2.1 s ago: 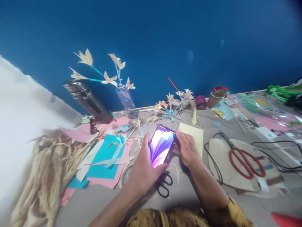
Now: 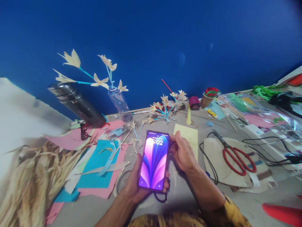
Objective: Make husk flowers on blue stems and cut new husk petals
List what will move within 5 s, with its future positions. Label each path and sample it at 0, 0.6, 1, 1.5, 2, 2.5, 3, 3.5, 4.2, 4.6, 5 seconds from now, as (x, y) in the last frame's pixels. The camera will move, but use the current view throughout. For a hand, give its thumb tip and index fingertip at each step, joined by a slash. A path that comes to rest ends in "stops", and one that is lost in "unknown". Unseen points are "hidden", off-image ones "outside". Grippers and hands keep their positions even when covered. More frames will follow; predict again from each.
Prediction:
left hand: (140, 153)/(166, 164) (137, 150)/(162, 157) (136, 150)/(162, 156) (136, 150)/(162, 158) (136, 150)/(161, 157) (143, 150)/(162, 152) (141, 150)/(164, 157) (139, 149)/(162, 153) (139, 149)/(162, 155) stops
right hand: (176, 131)/(161, 140) (178, 178)/(165, 160) (172, 185)/(159, 166) (184, 154)/(182, 135) (190, 151)/(187, 142) (159, 173)/(154, 152) (173, 169)/(168, 148) (170, 178)/(163, 158) (178, 171)/(172, 152) (164, 174)/(159, 155) (189, 174)/(180, 151)

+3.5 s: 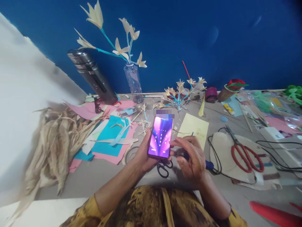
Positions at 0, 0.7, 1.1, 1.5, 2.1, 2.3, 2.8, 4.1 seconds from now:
right hand: (179, 157)/(175, 139) (188, 153)/(184, 135) (174, 153)/(170, 136) (200, 156)/(194, 136) (173, 156)/(168, 141) (202, 160)/(192, 139) (239, 170)/(223, 148) (178, 108)/(172, 120)

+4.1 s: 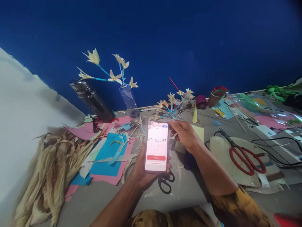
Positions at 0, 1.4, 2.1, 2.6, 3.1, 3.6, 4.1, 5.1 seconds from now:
smartphone: (157, 147) (148, 101) stops
single husk flower on blue stem: hidden (158, 142) (158, 142) (158, 142) (158, 142) (160, 139) (173, 148) (171, 148)
left hand: (145, 141)/(167, 148) (142, 140)/(153, 146) (142, 140)/(152, 147) (145, 149)/(138, 160) (161, 163)/(158, 167) (156, 150)/(157, 154) (166, 162)/(164, 160) (144, 129)/(145, 131)
right hand: (169, 119)/(167, 130) (149, 84)/(150, 90) (152, 84)/(152, 89) (148, 166)/(148, 177) (186, 182)/(183, 186) (187, 179)/(187, 186) (165, 157)/(165, 163) (162, 157)/(162, 165)

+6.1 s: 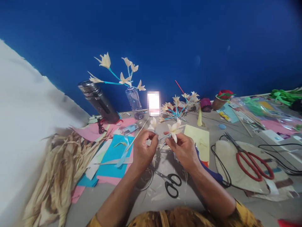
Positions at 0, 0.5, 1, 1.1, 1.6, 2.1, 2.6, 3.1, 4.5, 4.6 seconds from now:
single husk flower on blue stem: (173, 132) (186, 123) (188, 126) (187, 126) (199, 124) (187, 123) (193, 124) (194, 126) (183, 131) (183, 131)
two-flower husk sprig on blue stem: (154, 127) (172, 127) (180, 131) (180, 132) (190, 128) (180, 128) (165, 128) (167, 128) (163, 132) (163, 132)
left hand: (156, 135)/(156, 140) (163, 148)/(162, 152) (152, 142)/(154, 140) (165, 145)/(165, 145) (139, 145)/(143, 140) (158, 144)/(160, 144) (166, 145)/(164, 148) (167, 146)/(165, 148) (166, 143)/(164, 146) (166, 143)/(163, 148)
right hand: (166, 138)/(164, 139) (177, 130)/(177, 133) (180, 135)/(184, 133) (179, 135)/(183, 134) (190, 128)/(195, 133) (180, 131)/(186, 140) (181, 129)/(179, 130) (179, 130)/(178, 131) (167, 139)/(170, 139) (167, 138)/(169, 138)

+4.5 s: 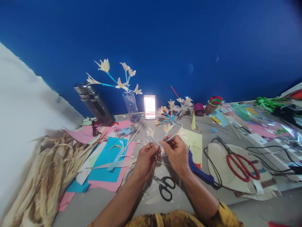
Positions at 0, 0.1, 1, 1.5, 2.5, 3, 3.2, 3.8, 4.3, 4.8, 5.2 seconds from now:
single husk flower on blue stem: (177, 134) (177, 134) (172, 137) (169, 138) (176, 135) (174, 136) (173, 134) (174, 133) (174, 133) (174, 136) (173, 136)
two-flower husk sprig on blue stem: (158, 135) (158, 135) (149, 135) (150, 133) (155, 136) (155, 136) (156, 135) (158, 136) stops
left hand: (160, 145)/(159, 148) (161, 146)/(158, 150) (153, 143)/(151, 144) (156, 145)/(152, 143) (160, 148)/(157, 147) (159, 148)/(156, 148) (158, 148)/(157, 148) (160, 149)/(159, 150) (158, 148)/(156, 149) (156, 147)/(156, 151) (162, 150)/(161, 152)
right hand: (162, 141)/(164, 141) (162, 141)/(164, 141) (159, 145)/(161, 145) (156, 147)/(158, 148) (162, 141)/(165, 142) (160, 143)/(161, 143) (159, 143)/(160, 148) (159, 146)/(160, 148) (161, 144)/(165, 148) (162, 143)/(161, 145) (162, 143)/(164, 143)

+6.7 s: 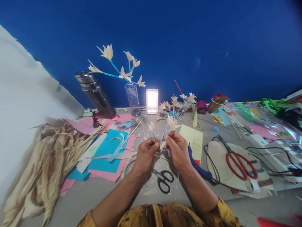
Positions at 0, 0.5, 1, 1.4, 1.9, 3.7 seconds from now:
single husk flower on blue stem: (171, 127) (169, 128) (170, 125) (175, 136) (175, 136) (168, 122)
two-flower husk sprig on blue stem: (159, 131) (158, 132) (158, 132) (156, 132) (156, 133) (151, 124)
left hand: (160, 143)/(160, 142) (160, 144)/(159, 142) (153, 142)/(156, 145) (154, 140)/(154, 144) (155, 142)/(155, 146) (156, 140)/(154, 143)
right hand: (165, 135)/(167, 140) (163, 136)/(166, 141) (161, 139)/(162, 139) (161, 137)/(162, 141) (160, 138)/(159, 140) (154, 146)/(152, 150)

